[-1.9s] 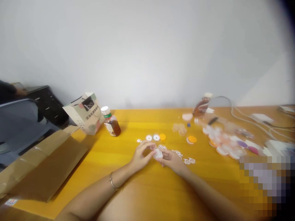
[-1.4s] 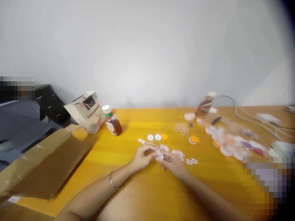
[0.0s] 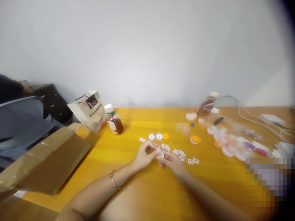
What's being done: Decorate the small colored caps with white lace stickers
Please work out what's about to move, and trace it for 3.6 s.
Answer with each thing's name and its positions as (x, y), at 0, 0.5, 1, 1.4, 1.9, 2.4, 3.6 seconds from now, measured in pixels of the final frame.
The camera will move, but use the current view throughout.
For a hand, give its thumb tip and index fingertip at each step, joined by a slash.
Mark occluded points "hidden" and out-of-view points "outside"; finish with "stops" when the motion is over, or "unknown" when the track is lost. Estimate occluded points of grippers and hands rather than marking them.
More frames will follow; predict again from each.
left hand: (159, 151)/(155, 150) (158, 152)/(158, 146) (159, 151)/(161, 145) (158, 148)/(161, 145) (157, 150)/(159, 141) (159, 151)/(160, 150) (162, 154)/(164, 153)
right hand: (158, 157)/(157, 158) (160, 155)/(160, 159) (161, 156)/(161, 160) (160, 157)/(159, 160) (160, 156)/(159, 159) (159, 157)/(159, 160) (164, 154)/(160, 156)

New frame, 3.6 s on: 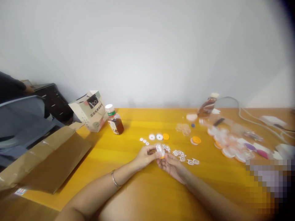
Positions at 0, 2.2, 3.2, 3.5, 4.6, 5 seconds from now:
white round cap with center hole: (152, 137) (152, 137) (152, 137) (152, 137) (153, 138) (157, 163)
small white disc: hidden (147, 144) (147, 143) (149, 146) (157, 163) hidden
white lace piece: hidden (158, 156) (158, 156) (158, 156) (163, 154) (164, 154)
left hand: (162, 154)/(164, 153) (174, 214)/(181, 189) (146, 144)/(149, 142) (147, 144)/(149, 145) (155, 140)/(154, 138) (158, 168)/(161, 159)
right hand: (165, 154)/(160, 157) (193, 130)/(196, 127) (162, 170)/(164, 175) (162, 170)/(164, 175) (168, 158)/(164, 156) (168, 157)/(165, 155)

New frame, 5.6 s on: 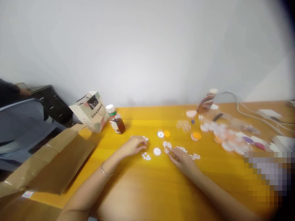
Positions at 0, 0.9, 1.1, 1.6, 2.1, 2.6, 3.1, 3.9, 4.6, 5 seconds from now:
left hand: (146, 147)/(147, 146) (140, 152)/(142, 151) (140, 152)/(142, 152) (140, 151)/(142, 153) (141, 150)/(142, 152) (156, 148)/(156, 149) (155, 153)/(157, 153) (152, 154)/(158, 152) stops
right hand: (170, 154)/(167, 153) (152, 171)/(145, 162) (154, 165)/(147, 162) (155, 161)/(149, 161) (163, 154)/(159, 149) (159, 155)/(157, 147) (159, 155)/(158, 148) (160, 154)/(156, 151) stops

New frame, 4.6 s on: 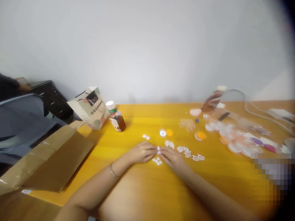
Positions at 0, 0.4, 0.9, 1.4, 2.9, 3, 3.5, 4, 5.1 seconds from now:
white round cap with center hole: (159, 150) (159, 150) (159, 150) (160, 151) (161, 147) (161, 148) (161, 148) (161, 148) (163, 144)
left hand: (154, 155)/(159, 152) (155, 155)/(158, 153) (156, 153)/(160, 151) (158, 149)/(159, 149) (158, 151)/(159, 150) (159, 152)/(159, 150) (157, 153)/(160, 152) (156, 153)/(161, 152) (159, 157)/(160, 157)
right hand: (162, 154)/(158, 153) (161, 153)/(157, 153) (162, 154)/(158, 152) (161, 154)/(158, 151) (162, 152)/(160, 144) (161, 153)/(160, 144) (162, 154)/(160, 144) (162, 153)/(160, 144) (164, 148)/(163, 141)

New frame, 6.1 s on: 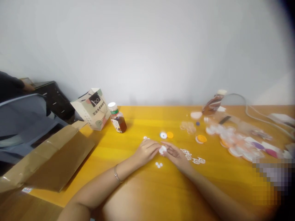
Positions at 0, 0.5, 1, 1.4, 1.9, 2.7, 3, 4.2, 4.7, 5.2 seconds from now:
white round cap with center hole: (163, 150) (162, 151) (162, 151) (163, 151) (163, 151) (162, 148) (163, 148) (163, 152) (160, 159) (159, 158)
left hand: (159, 149)/(160, 147) (158, 151)/(161, 150) (157, 153)/(162, 149) (156, 155)/(163, 150) (155, 155)/(163, 150) (157, 151)/(162, 144) (157, 151)/(162, 145) (175, 136)/(177, 131) (202, 141)/(208, 143) unknown
right hand: (164, 152)/(162, 143) (163, 153)/(162, 146) (164, 153)/(163, 147) (165, 153)/(165, 150) (165, 153)/(164, 151) (163, 153)/(162, 144) (163, 152)/(162, 144) (163, 157)/(162, 148) (161, 164)/(160, 156) (161, 164)/(159, 154)

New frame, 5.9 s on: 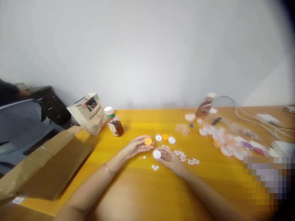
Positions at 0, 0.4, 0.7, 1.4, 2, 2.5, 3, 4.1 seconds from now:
orange round cap: (148, 141) (150, 145) (151, 147) (153, 148) (156, 150) (156, 152) (156, 153) (157, 155)
left hand: (145, 139)/(150, 137) (148, 145)/(152, 140) (150, 148)/(153, 143) (152, 149)/(154, 145) (156, 154)/(158, 147) (156, 156)/(158, 148) (157, 157)/(158, 149) (156, 159)/(159, 150)

